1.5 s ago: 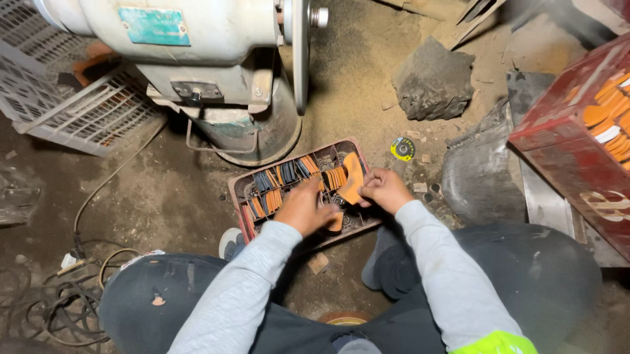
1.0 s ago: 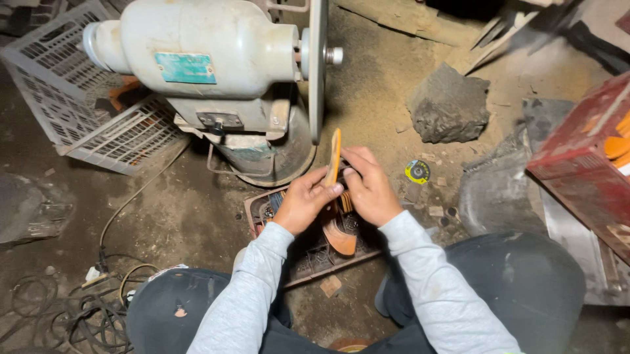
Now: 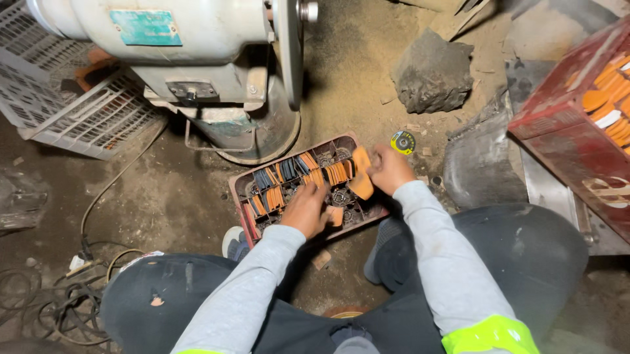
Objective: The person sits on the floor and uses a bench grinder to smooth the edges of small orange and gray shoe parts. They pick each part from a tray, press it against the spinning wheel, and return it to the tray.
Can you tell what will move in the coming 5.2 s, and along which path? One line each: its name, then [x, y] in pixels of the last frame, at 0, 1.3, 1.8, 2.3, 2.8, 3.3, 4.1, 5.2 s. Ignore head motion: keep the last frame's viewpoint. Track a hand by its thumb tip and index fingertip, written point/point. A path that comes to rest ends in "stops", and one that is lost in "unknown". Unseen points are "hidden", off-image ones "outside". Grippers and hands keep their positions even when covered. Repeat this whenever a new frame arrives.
curved orange shoe part: [361, 173] hidden hidden hidden [363, 214] stops
curved orange shoe part: [335, 215] [299, 105] [299, 117] [299, 113] [308, 142] [296, 96] [296, 114] [313, 144]
left hand: [330, 217]/[329, 179] [313, 140]/[316, 131] [311, 155]/[312, 142] [312, 150]/[312, 133] [310, 174]/[296, 152] [307, 136]/[312, 126] [312, 149]/[314, 138] [326, 172]/[313, 148]
right hand: [370, 170]/[368, 157] [316, 115]/[306, 100] [323, 132]/[305, 113] [317, 124]/[303, 104] [332, 141]/[318, 132] [314, 112]/[303, 85] [320, 134]/[305, 106] [340, 130]/[332, 124]

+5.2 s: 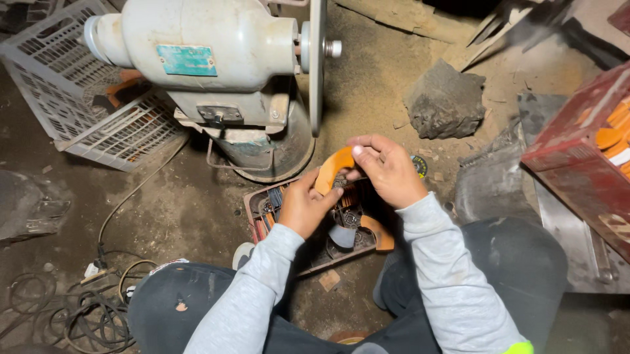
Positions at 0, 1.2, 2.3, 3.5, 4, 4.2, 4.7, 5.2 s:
curved orange shoe part: [334, 166] [322, 124] [322, 158] [338, 161] [320, 134] [337, 184] [358, 205] [372, 218]
left hand: [342, 192]/[330, 168] [328, 152]/[334, 146] [329, 180]/[324, 158] [340, 192]/[331, 172] [328, 167]/[327, 155] [315, 202]/[314, 182] [355, 213]/[357, 213] [336, 216]/[333, 206]
right hand: [359, 153]/[350, 147] [339, 138]/[327, 122] [346, 160]/[328, 151] [337, 172]/[347, 165] [341, 153]/[324, 129] [371, 169]/[362, 152] [361, 202]/[360, 202] [383, 211]/[379, 202]

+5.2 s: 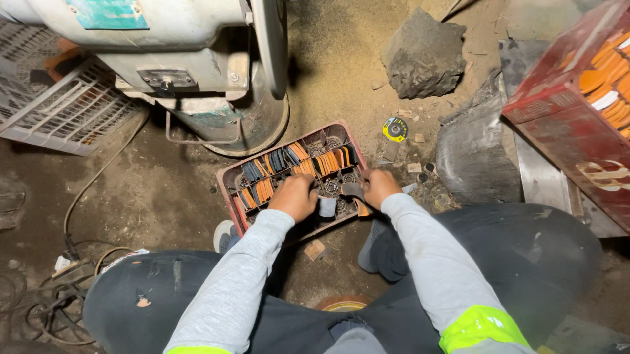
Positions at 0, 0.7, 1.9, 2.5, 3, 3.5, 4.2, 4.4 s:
curved orange shoe part: [353, 191] [367, 206] hidden hidden hidden hidden hidden hidden
curved orange and gray shoe part: [328, 206] [313, 196] [288, 100] [299, 136] [287, 91] [313, 152] [294, 98] [289, 84]
left hand: [315, 190]/[312, 181] [300, 181]/[295, 170] [295, 131]/[299, 124] [305, 172]/[286, 145] [292, 124]/[299, 120] [330, 193]/[313, 178] [298, 125]/[305, 136] [290, 113]/[294, 124]
right hand: [365, 182]/[360, 174] [317, 216]/[317, 198] [303, 109]/[290, 86] [322, 132]/[305, 117] [304, 104]/[292, 77] [323, 174]/[310, 146] [311, 109]/[295, 90] [306, 105]/[291, 83]

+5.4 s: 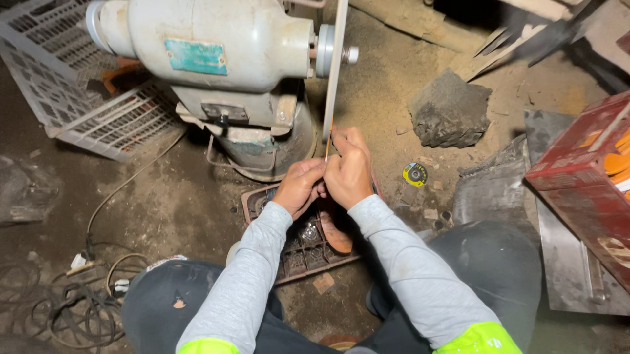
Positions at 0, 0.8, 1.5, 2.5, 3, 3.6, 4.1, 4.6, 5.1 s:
curved orange and gray shoe part: [329, 144] [329, 141] [337, 170] [349, 219] [380, 232] [386, 241] [386, 241] [386, 241] hidden
curved orange shoe part with brownish back: [336, 235] [336, 235] [336, 235] [336, 235] [336, 235] [349, 211] [349, 199] [345, 173] [330, 134]
left hand: [326, 165]/[334, 170] [329, 161]/[338, 158] [334, 184]/[337, 174] [331, 213]/[329, 188] [319, 233]/[333, 217] [333, 225]/[336, 208] [339, 220]/[335, 201] [343, 201]/[336, 187] [330, 166]/[336, 159]
right hand: [339, 158]/[330, 132] [342, 151]/[329, 121] [357, 173]/[343, 156] [360, 206]/[353, 199] [389, 228]/[389, 222] [372, 204]/[374, 203] [367, 189]/[364, 182] [361, 161]/[359, 148] [345, 147]/[334, 120]

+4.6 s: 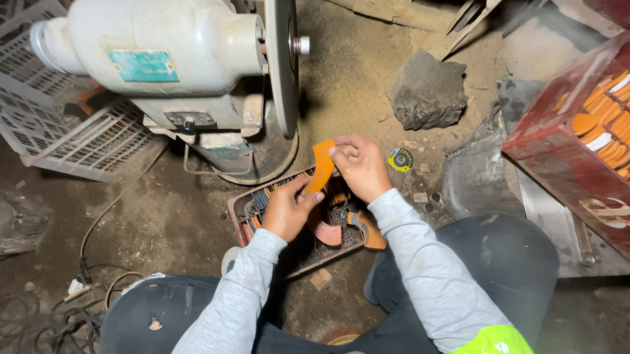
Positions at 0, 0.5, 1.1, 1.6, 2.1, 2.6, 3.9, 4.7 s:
curved orange shoe part with brownish back: [321, 167] [298, 129] [300, 144] [300, 142] [298, 141] [300, 160] [300, 138] [324, 179]
left hand: [321, 196]/[314, 182] [303, 161]/[310, 154] [308, 178]/[306, 161] [305, 180]/[312, 169] [308, 177]/[309, 162] [304, 194]/[304, 175] [303, 173]/[313, 166] [335, 207]/[307, 166]
right hand: [335, 153]/[332, 140] [314, 140]/[300, 114] [322, 150]/[306, 129] [316, 160]/[302, 134] [321, 152]/[306, 131] [318, 173]/[302, 152] [309, 162]/[302, 130] [333, 170]/[338, 160]

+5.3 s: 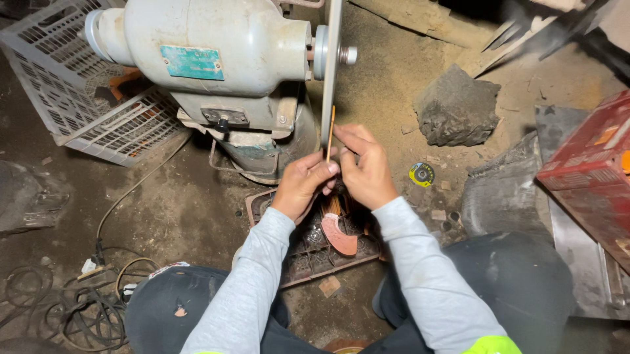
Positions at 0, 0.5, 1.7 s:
curved orange shoe part with brownish back: [331, 134] [321, 181] [326, 149]
left hand: [333, 166]/[338, 153] [332, 211]/[321, 181] [332, 183]/[334, 162]
right hand: [345, 148]/[332, 129] [350, 182]/[333, 175] [341, 163]/[331, 144]

